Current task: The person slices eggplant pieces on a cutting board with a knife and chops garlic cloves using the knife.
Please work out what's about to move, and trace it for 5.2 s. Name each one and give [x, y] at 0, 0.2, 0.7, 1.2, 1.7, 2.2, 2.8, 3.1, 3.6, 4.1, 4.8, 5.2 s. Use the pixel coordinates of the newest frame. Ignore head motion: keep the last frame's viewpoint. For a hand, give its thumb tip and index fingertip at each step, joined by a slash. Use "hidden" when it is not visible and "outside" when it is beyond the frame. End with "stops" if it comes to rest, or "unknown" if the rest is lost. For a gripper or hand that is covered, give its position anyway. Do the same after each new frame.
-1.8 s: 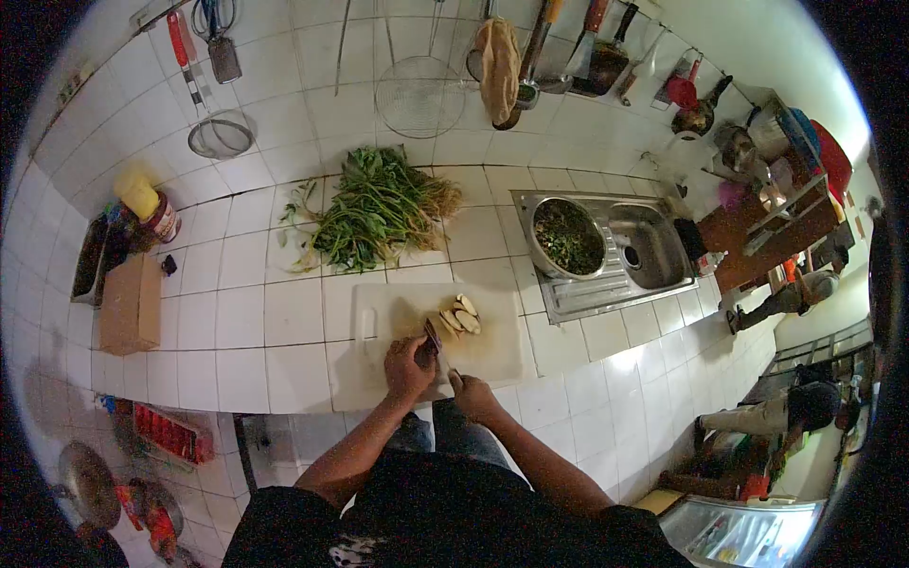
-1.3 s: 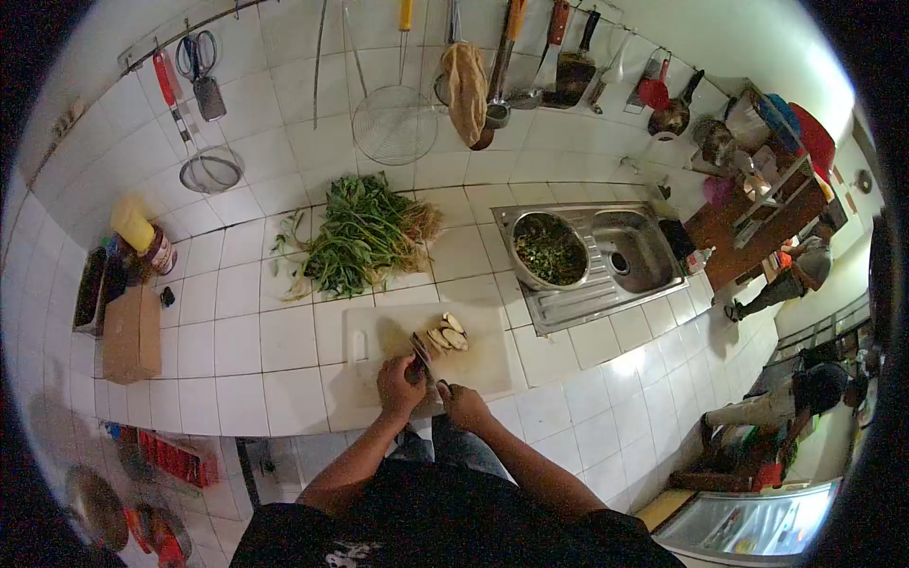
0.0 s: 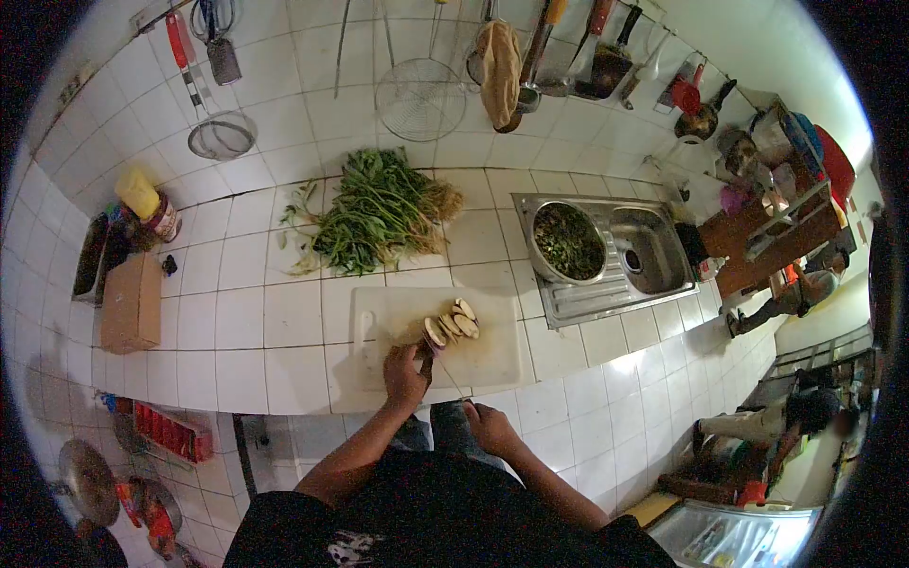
kitchen knife: [452, 381] [454, 379] [443, 371] [442, 366] [452, 374] [455, 379] [449, 380] [443, 372] [450, 378] [446, 370] [472, 362] [493, 345]
left hand: [429, 357]/[420, 350] [429, 355]/[422, 349] [425, 359]/[421, 349] [429, 355]/[422, 344] [430, 355]/[420, 348] [422, 359]/[417, 350] [424, 358]/[420, 352] [424, 356]/[421, 347] [424, 356]/[420, 347] [424, 356]/[420, 346] [421, 352]/[410, 334] [449, 354]/[429, 320]
right hand: [465, 403]/[469, 414] [466, 402]/[468, 411] [448, 385]/[458, 398] [452, 381]/[460, 392] [463, 388]/[469, 403] [465, 397]/[468, 405] [460, 397]/[467, 411] [452, 386]/[459, 400] [462, 397]/[465, 407] [458, 388]/[466, 403] [487, 392]/[491, 415] [505, 377]/[503, 400]

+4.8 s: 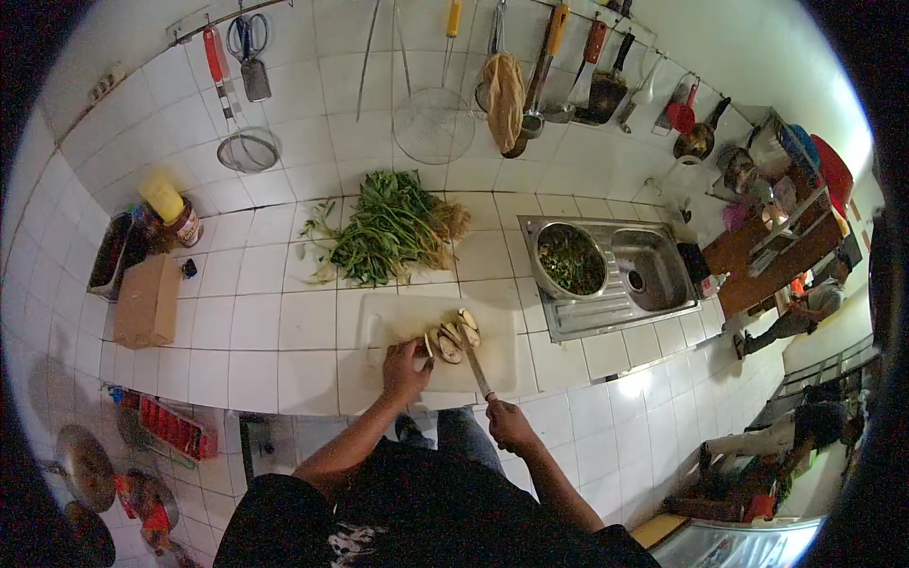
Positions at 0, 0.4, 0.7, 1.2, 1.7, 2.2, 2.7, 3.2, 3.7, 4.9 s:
kitchen knife: [476, 366] [496, 351] [488, 346] [502, 354] [502, 344] [499, 353] [467, 363] [446, 362] [497, 367] [489, 373]
pile of eggplant slices: [454, 337] [455, 335] [457, 332] [461, 329] [461, 329] [461, 329] [438, 327] [401, 329] stops
small eggplant slice: hidden hidden hidden hidden hidden hidden hidden [382, 346] [459, 337] [459, 340]
left hand: [428, 359]/[419, 341] [455, 361]/[437, 328] [459, 361]/[445, 324] [428, 329]/[427, 300] [419, 329]/[419, 300] [428, 324]/[418, 310] [396, 328]/[389, 326] [399, 341]/[385, 329] [466, 341]/[460, 329] [459, 349]/[455, 341]
right hand: [489, 395]/[493, 419] [506, 380]/[505, 404] [501, 376]/[501, 401] [514, 384]/[513, 405] [514, 368]/[509, 384] [511, 377]/[507, 389] [473, 391]/[470, 403] [455, 384]/[457, 399] [513, 385]/[509, 404] [505, 395]/[505, 406]

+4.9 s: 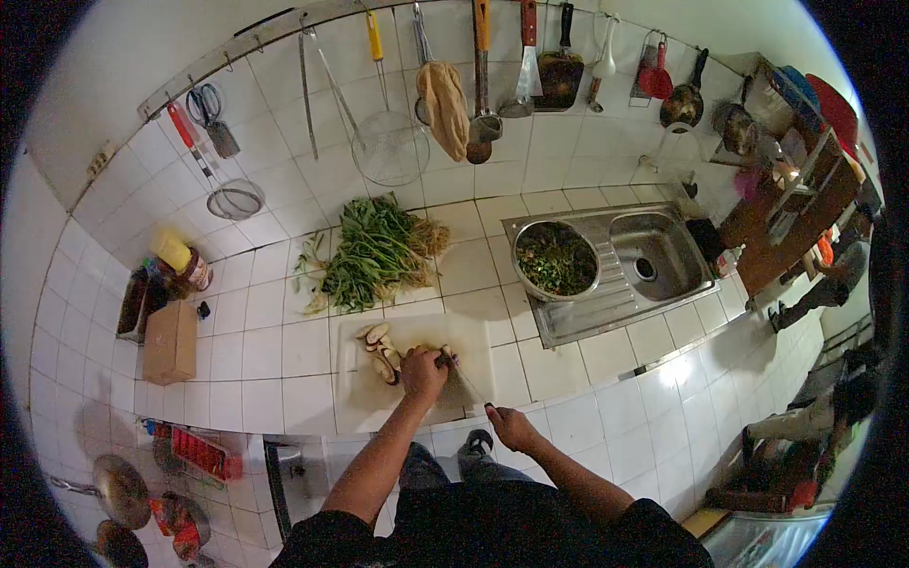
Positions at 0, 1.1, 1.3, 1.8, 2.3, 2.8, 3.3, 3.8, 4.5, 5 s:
kitchen knife: [472, 386] [468, 388] [467, 382] [460, 373] [462, 357] [478, 374] [469, 359] [490, 355] [485, 375] [486, 364]
left hand: [443, 364]/[439, 356] [435, 366]/[433, 360] [437, 366]/[437, 358] [437, 373]/[435, 361] [437, 369]/[430, 344] [461, 361]/[458, 354] [402, 352]/[397, 345] [449, 352]/[445, 347] [454, 348]/[455, 343] [451, 350]/[453, 344]
right hand: [486, 409]/[493, 419] [481, 405]/[491, 413] [478, 395]/[492, 411] [470, 384]/[486, 395] [485, 394]/[498, 396] [497, 403]/[509, 397] [486, 391]/[498, 399] [490, 377]/[493, 393] [497, 398]/[507, 410] [498, 385]/[510, 397]

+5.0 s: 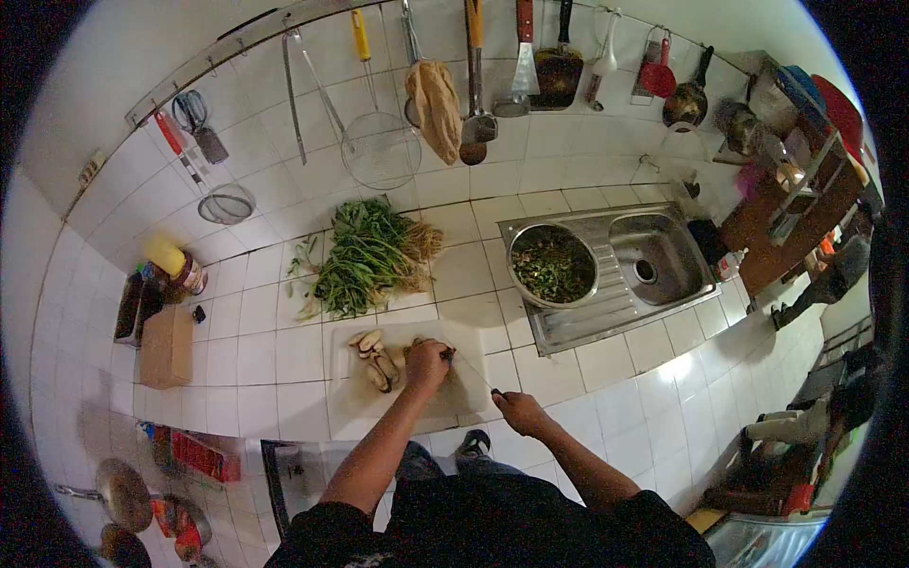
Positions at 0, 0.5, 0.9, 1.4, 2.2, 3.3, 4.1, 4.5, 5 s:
kitchen knife: [479, 375] [474, 377] [475, 383] [474, 383] [485, 369] [490, 373] [468, 377] [458, 389] [458, 393]
small eggplant slice: hidden hidden hidden hidden hidden hidden [416, 364] [417, 355] [432, 350]
left hand: [445, 358]/[446, 353] [443, 359]/[443, 353] [438, 362]/[438, 356] [440, 361]/[440, 355] [451, 356]/[448, 350] [449, 326]/[431, 300] [408, 365]/[410, 354] [415, 357]/[417, 351] [432, 353]/[431, 348]
right hand: [491, 397]/[503, 408] [486, 394]/[498, 405] [490, 405]/[500, 414] [488, 406]/[499, 414] [502, 398]/[509, 410] [512, 406]/[524, 410] [489, 415]/[500, 422] [475, 427]/[489, 433] [470, 418]/[481, 431]

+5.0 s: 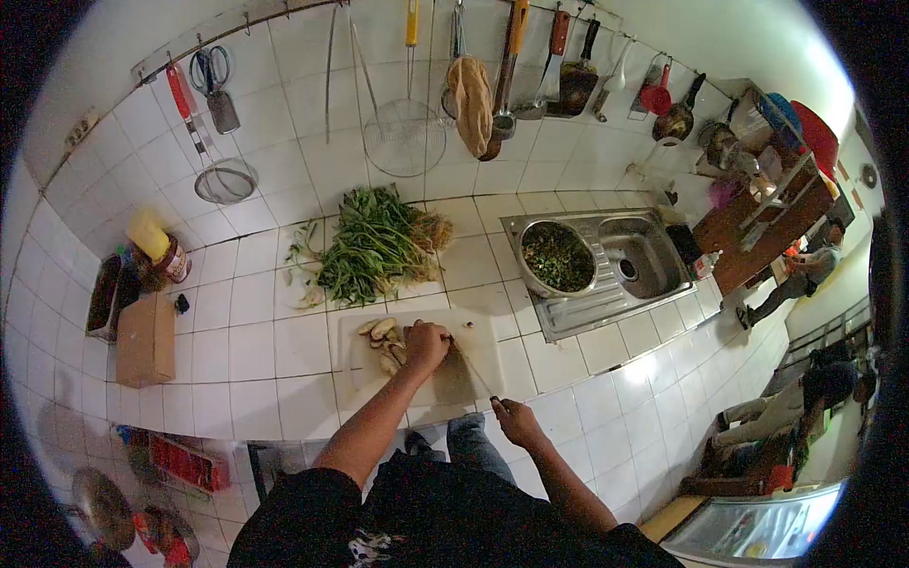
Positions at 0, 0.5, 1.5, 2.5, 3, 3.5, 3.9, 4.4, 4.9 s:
right hand: [494, 401]/[501, 414] [487, 389]/[495, 399] [489, 391]/[495, 408] [484, 387]/[490, 393] [483, 392]/[489, 402] [488, 397]/[493, 403] [485, 388]/[491, 399] [491, 396]/[495, 413] [490, 397]/[492, 402]

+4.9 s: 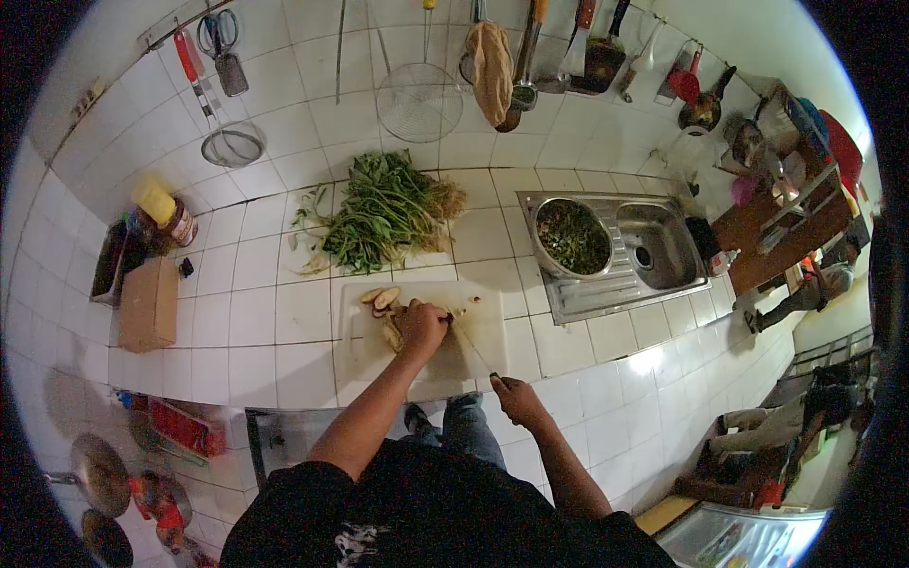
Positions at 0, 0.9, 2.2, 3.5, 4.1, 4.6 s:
kitchen knife: [479, 356] [486, 337] [478, 345] [491, 355] [472, 346] [474, 349]
left hand: [441, 322]/[443, 317] [457, 315]/[456, 310] [435, 285]/[420, 270] [439, 312]/[436, 308] stops
right hand: [492, 378]/[493, 383] [501, 370]/[506, 381] [497, 383]/[508, 389] [505, 391]/[511, 402] [486, 371]/[492, 381] [490, 375]/[492, 392]

